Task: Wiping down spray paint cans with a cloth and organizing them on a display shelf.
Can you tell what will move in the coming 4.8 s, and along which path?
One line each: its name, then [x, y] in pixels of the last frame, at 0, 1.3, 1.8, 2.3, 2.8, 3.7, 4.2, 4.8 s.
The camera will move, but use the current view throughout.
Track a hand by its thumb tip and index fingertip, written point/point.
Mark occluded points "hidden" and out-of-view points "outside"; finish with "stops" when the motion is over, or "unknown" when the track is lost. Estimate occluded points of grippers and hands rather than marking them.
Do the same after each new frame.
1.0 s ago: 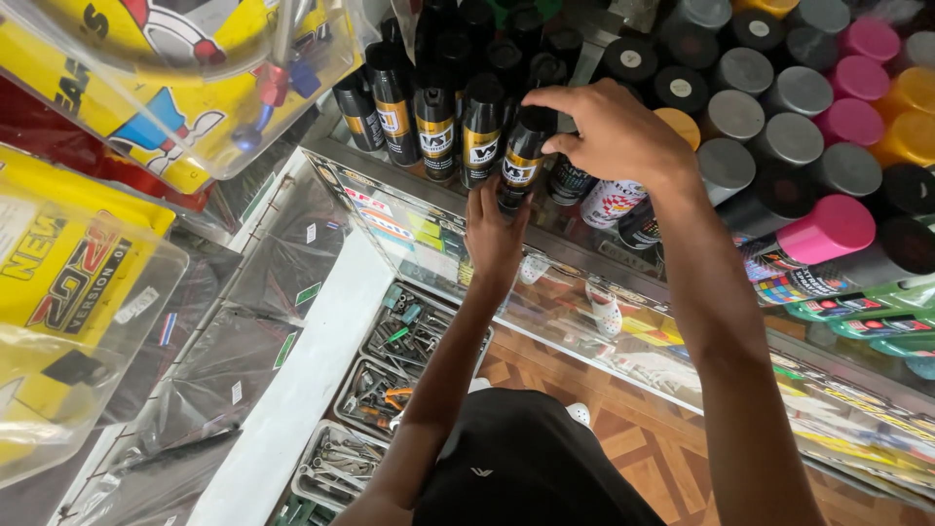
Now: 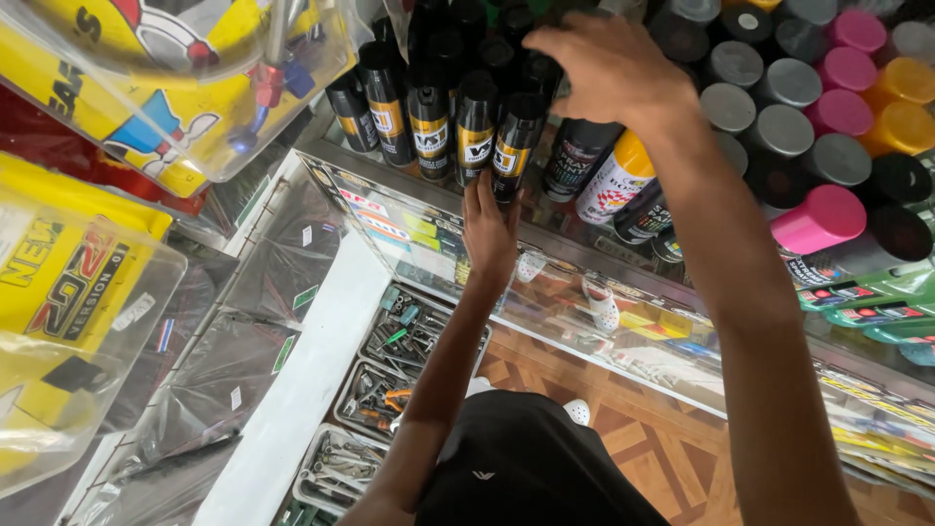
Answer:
black and gold VS1 spray can: [514, 146] [493, 168] stops
black and gold VS1 spray can: hidden [657, 120] [565, 289] [611, 356] [666, 426] [729, 468] [718, 460] [660, 424]
small dark cloth: hidden [796, 130] [705, 255] [631, 372] [670, 417] [774, 438] [773, 443] [697, 409]
left hand: [522, 193]/[485, 171] [536, 236]/[500, 194] [570, 319]/[571, 285] [622, 371]/[597, 337] [692, 453]/[639, 405] [732, 488]/[704, 439] [718, 477]/[704, 433] [654, 426]/[644, 384]
right hand: [572, 103]/[537, 37] [723, 139]/[733, 51] [657, 254]/[696, 219] [588, 432]/[609, 377] [637, 506]/[660, 432] [720, 521]/[747, 460] [724, 501]/[767, 439] [649, 481]/[679, 399]

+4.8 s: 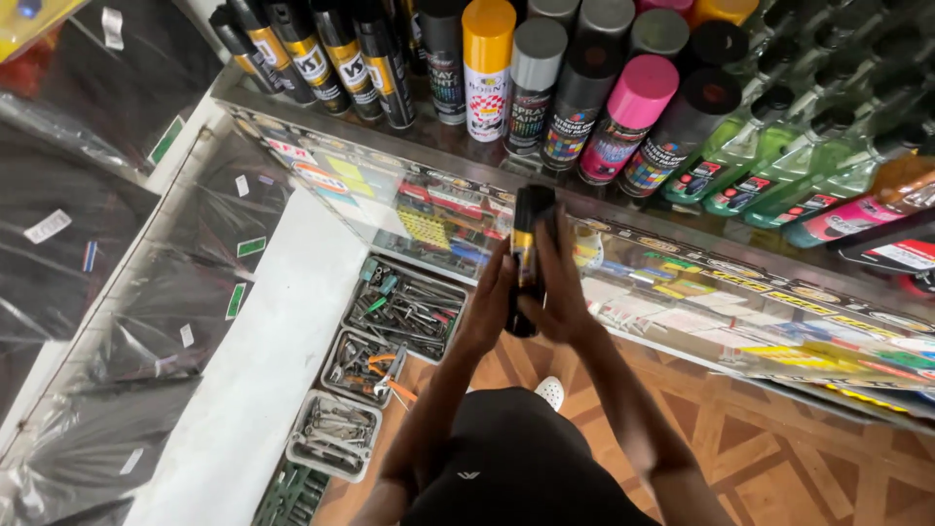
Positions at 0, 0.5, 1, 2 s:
black and gold VS1 spray can: [527, 260] [503, 243] [492, 245] [524, 269]
small dark cloth: [548, 234] [519, 288] [510, 254] [544, 230]
left hand: [514, 255]/[519, 231] [494, 238]/[495, 229] [487, 243]/[494, 234] [507, 251]/[521, 242]
right hand: [511, 303]/[532, 227] [489, 362]/[504, 296] [475, 345]/[486, 269] [499, 304]/[527, 235]

